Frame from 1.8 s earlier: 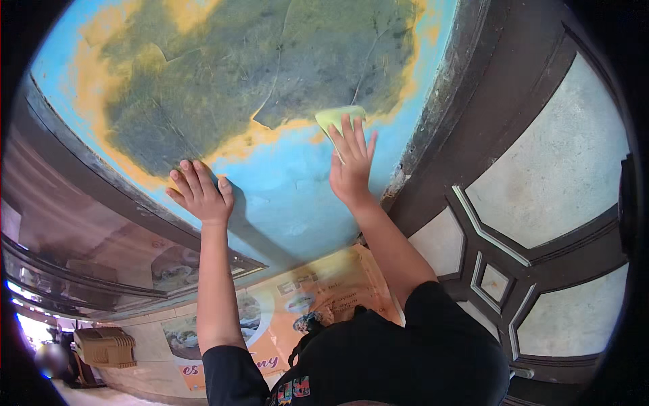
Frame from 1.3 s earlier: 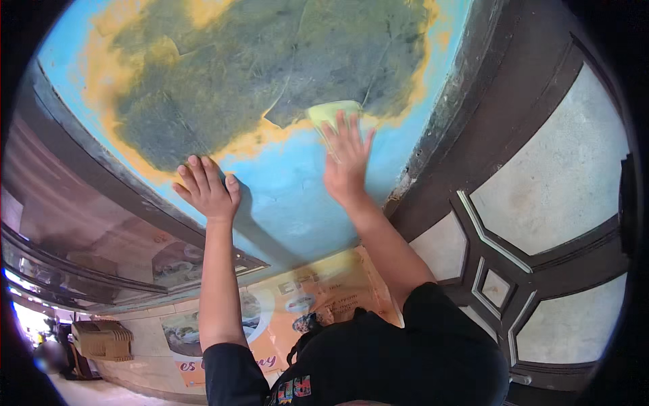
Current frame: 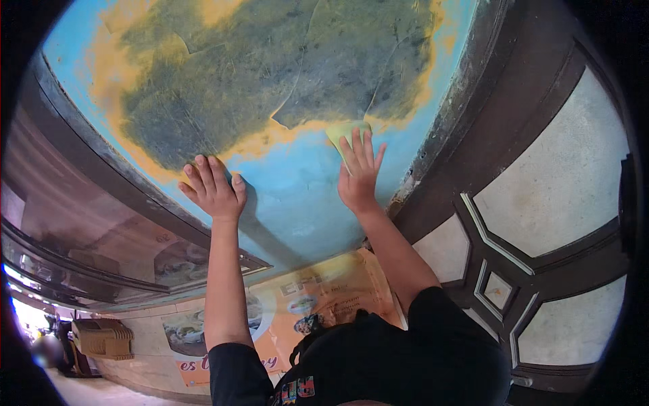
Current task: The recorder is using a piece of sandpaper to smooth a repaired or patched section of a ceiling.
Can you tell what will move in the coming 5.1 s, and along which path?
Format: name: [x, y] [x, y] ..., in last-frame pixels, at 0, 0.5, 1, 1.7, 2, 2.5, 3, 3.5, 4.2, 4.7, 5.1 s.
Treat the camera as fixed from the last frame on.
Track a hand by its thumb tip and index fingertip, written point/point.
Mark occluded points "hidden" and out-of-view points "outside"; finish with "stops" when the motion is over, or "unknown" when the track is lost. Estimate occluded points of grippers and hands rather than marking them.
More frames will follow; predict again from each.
yellow-green sandpaper: [350, 139] [342, 139] [299, 152] [366, 139] [373, 142] [399, 136] [402, 129] [400, 130] [351, 141] [336, 144] [323, 150]
right hand: [341, 163]/[336, 140] [334, 166]/[331, 138] [304, 180]/[290, 155] [357, 163]/[357, 138] [363, 166]/[363, 142] [388, 154]/[393, 132] [387, 149]/[392, 128] [387, 149]/[393, 128] [353, 165]/[351, 141] [342, 169]/[337, 144] [334, 170]/[327, 145]

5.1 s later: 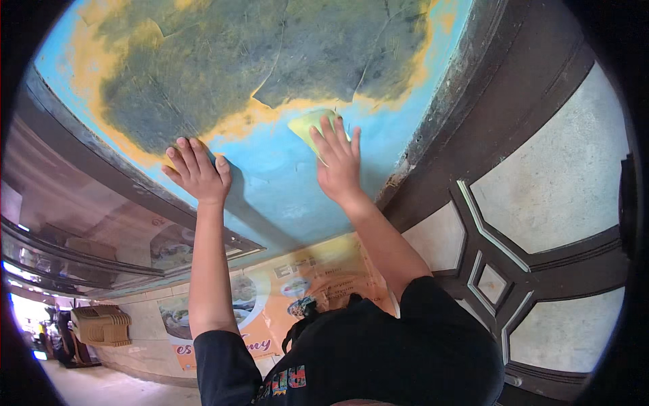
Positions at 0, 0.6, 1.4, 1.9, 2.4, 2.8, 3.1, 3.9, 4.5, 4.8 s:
yellow-green sandpaper: [315, 130] [338, 133] [302, 144] [319, 142] [346, 131] [339, 128] [302, 122] [339, 115] [283, 142] [338, 122]
right hand: [326, 151]/[319, 125] [335, 154]/[331, 129] [311, 169]/[297, 143] [320, 165]/[313, 138] [330, 157]/[326, 131] [327, 152]/[326, 126] [301, 148]/[297, 122] [326, 141]/[328, 115] [293, 164]/[283, 139] [326, 146]/[326, 120]

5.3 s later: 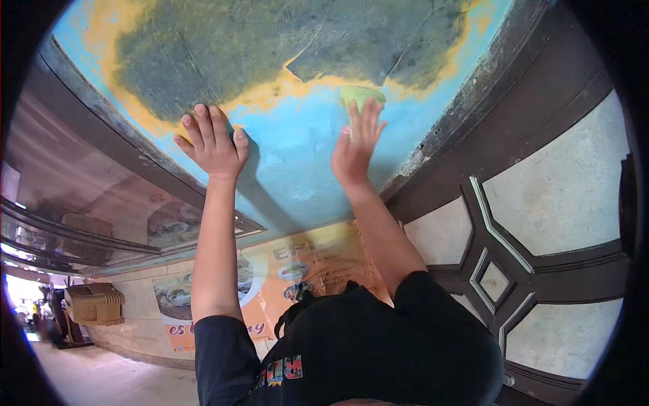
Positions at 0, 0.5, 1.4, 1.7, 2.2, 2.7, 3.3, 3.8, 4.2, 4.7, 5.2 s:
yellow-green sandpaper: [361, 104] [343, 98] [351, 108] [297, 144] [299, 129] [301, 122] [379, 111] [405, 105] [378, 107] [408, 105] [417, 112]
right hand: [344, 128]/[349, 101] [327, 126]/[331, 97] [336, 133]/[342, 103] [304, 169]/[291, 144] [309, 153]/[296, 126] [309, 147]/[302, 119] [361, 131]/[370, 105] [383, 125]/[395, 100] [376, 126]/[382, 100] [389, 123]/[400, 100] [399, 127]/[408, 106]

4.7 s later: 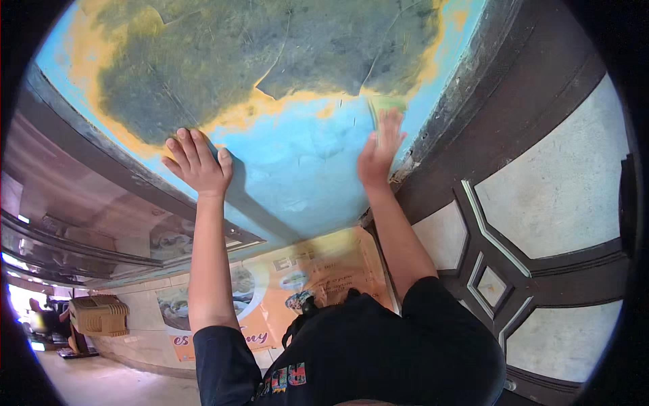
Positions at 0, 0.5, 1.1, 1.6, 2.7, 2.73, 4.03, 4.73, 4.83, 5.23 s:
yellow-green sandpaper: [386, 112] [397, 118] [360, 101] [320, 105] [254, 135] [252, 136] [256, 204] [216, 217] [204, 212] [189, 165]
right hand: [367, 131]/[377, 107] [378, 134]/[387, 112] [342, 131]/[348, 104] [318, 138]/[317, 108] [275, 157]/[249, 136] [273, 159]/[247, 138] [282, 213]/[274, 200] [335, 108]/[342, 68] [335, 76]/[339, 35] [320, 69]/[321, 31]

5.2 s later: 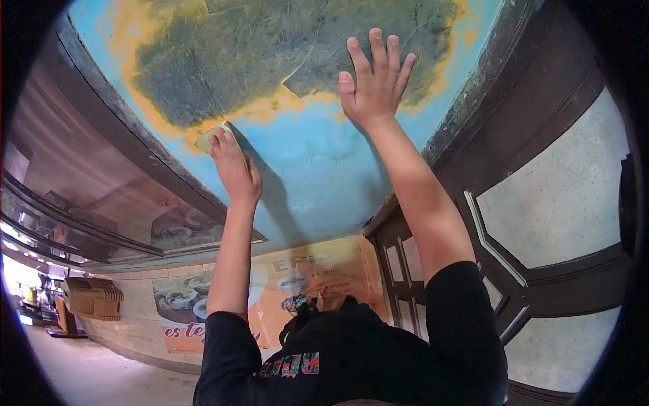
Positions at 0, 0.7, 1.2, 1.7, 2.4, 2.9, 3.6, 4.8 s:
yellow-green sandpaper: [218, 143] [213, 138] [205, 125] [239, 98] [263, 125] [217, 129] [264, 107] [249, 128]
left hand: [242, 157]/[226, 131] [235, 150]/[223, 128] [243, 135]/[213, 117] [269, 116]/[252, 91] [283, 144]/[275, 116] [257, 140]/[234, 116] [283, 129]/[277, 101] [270, 146]/[258, 120]

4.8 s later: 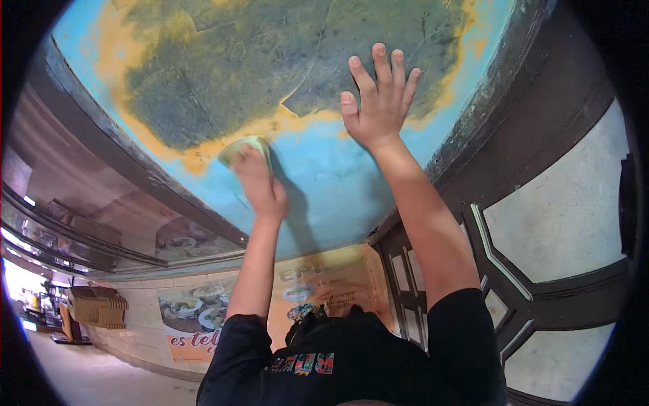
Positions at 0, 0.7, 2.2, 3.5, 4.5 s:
yellow-green sandpaper: [246, 156] [268, 158] [243, 120] [223, 167] [255, 123]
left hand: [270, 174]/[255, 148] [284, 177]/[277, 150] [282, 143]/[263, 112] [246, 177]/[225, 158] [266, 153]/[270, 124]
right hand: [347, 90]/[351, 59] [345, 92]/[348, 60] [347, 90]/[349, 59] [339, 90]/[342, 58] [327, 85]/[331, 51]

